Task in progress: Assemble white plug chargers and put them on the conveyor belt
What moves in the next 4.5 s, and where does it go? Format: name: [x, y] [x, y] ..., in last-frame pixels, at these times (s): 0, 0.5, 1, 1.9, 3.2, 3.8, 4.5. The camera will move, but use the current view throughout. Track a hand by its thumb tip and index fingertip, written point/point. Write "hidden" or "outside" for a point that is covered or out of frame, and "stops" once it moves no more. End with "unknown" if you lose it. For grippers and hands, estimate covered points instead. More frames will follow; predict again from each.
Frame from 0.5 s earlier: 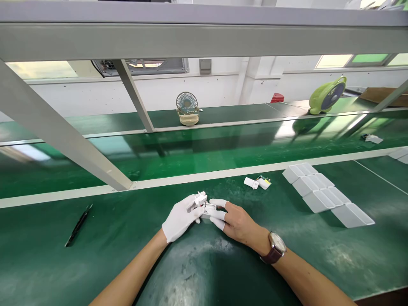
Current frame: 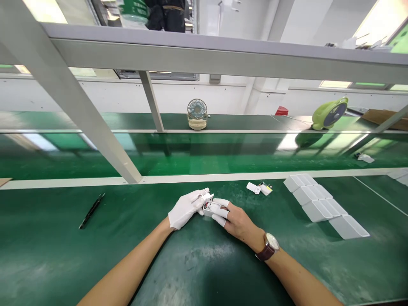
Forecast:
white charger housing: [211, 209] [163, 233] [196, 211] [203, 215] [231, 216] [191, 159] [80, 165]
circuit board with white plug cap: [207, 199] [157, 218] [194, 200] [195, 204] [225, 210] [185, 156] [65, 160]
left hand: [208, 198]/[209, 192] [196, 195]/[202, 188] [203, 199]/[207, 193] [213, 219]/[210, 197] [207, 214]/[207, 204] [180, 162]/[177, 161] [286, 196]/[289, 194]
right hand: [217, 217]/[209, 209] [215, 212]/[207, 204] [211, 215]/[207, 205] [215, 203]/[206, 205] [221, 202]/[217, 197] [220, 202]/[218, 201] [220, 199]/[219, 194]

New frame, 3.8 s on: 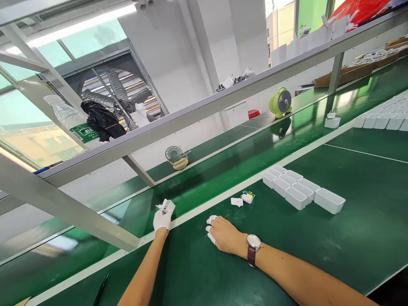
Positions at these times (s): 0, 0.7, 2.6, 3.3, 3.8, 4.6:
white charger housing: [169, 207] [74, 258] stops
circuit board with white plug cap: [162, 207] [63, 260] stops
white charger housing: hidden hidden [185, 242] [188, 243] [186, 248] [202, 263]
circuit board with white plug cap: [243, 200] [243, 200] [238, 205] [224, 226] [217, 234] [217, 233]
left hand: [171, 209]/[169, 209] [253, 204]/[257, 201] [191, 249]/[189, 233] [194, 255]/[181, 229] [191, 258]/[180, 231] [206, 292]/[201, 240]
right hand: [212, 235]/[211, 234] [212, 231]/[210, 226] [236, 203]/[237, 203] [226, 233]/[218, 217] [220, 241]/[208, 227] [220, 239]/[217, 233]

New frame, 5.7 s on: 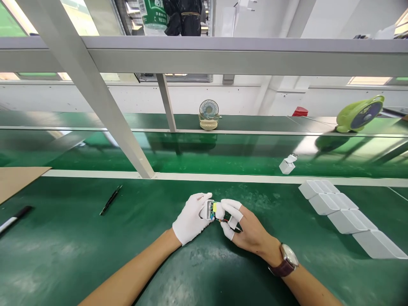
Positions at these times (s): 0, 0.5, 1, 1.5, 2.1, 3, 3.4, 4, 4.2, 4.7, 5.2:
white charger housing: [207, 210] [208, 211] [208, 212] [208, 212] [218, 210] [213, 214] [211, 216] [215, 211] [216, 209] [218, 208] [217, 211]
circuit board with white plug cap: [219, 211] [218, 213] [218, 212] [218, 212] [210, 218] [209, 206] [210, 207] [212, 200] [212, 199] [221, 191] [211, 199]
left hand: [211, 216]/[211, 195] [211, 217]/[213, 196] [212, 217]/[214, 197] [213, 217]/[215, 199] [214, 220]/[218, 205] [213, 211]/[216, 202] [212, 223]/[217, 207] [211, 217]/[215, 199] [210, 215]/[216, 201] [213, 220]/[214, 195] [217, 223]/[217, 200]
right hand: [228, 223]/[222, 206] [227, 223]/[222, 206] [227, 223]/[222, 205] [227, 222]/[222, 206] [227, 223]/[225, 203] [222, 223]/[214, 212] [222, 224]/[212, 214] [223, 216]/[215, 209] [223, 215]/[216, 205] [224, 209]/[219, 200] [223, 206]/[214, 207]

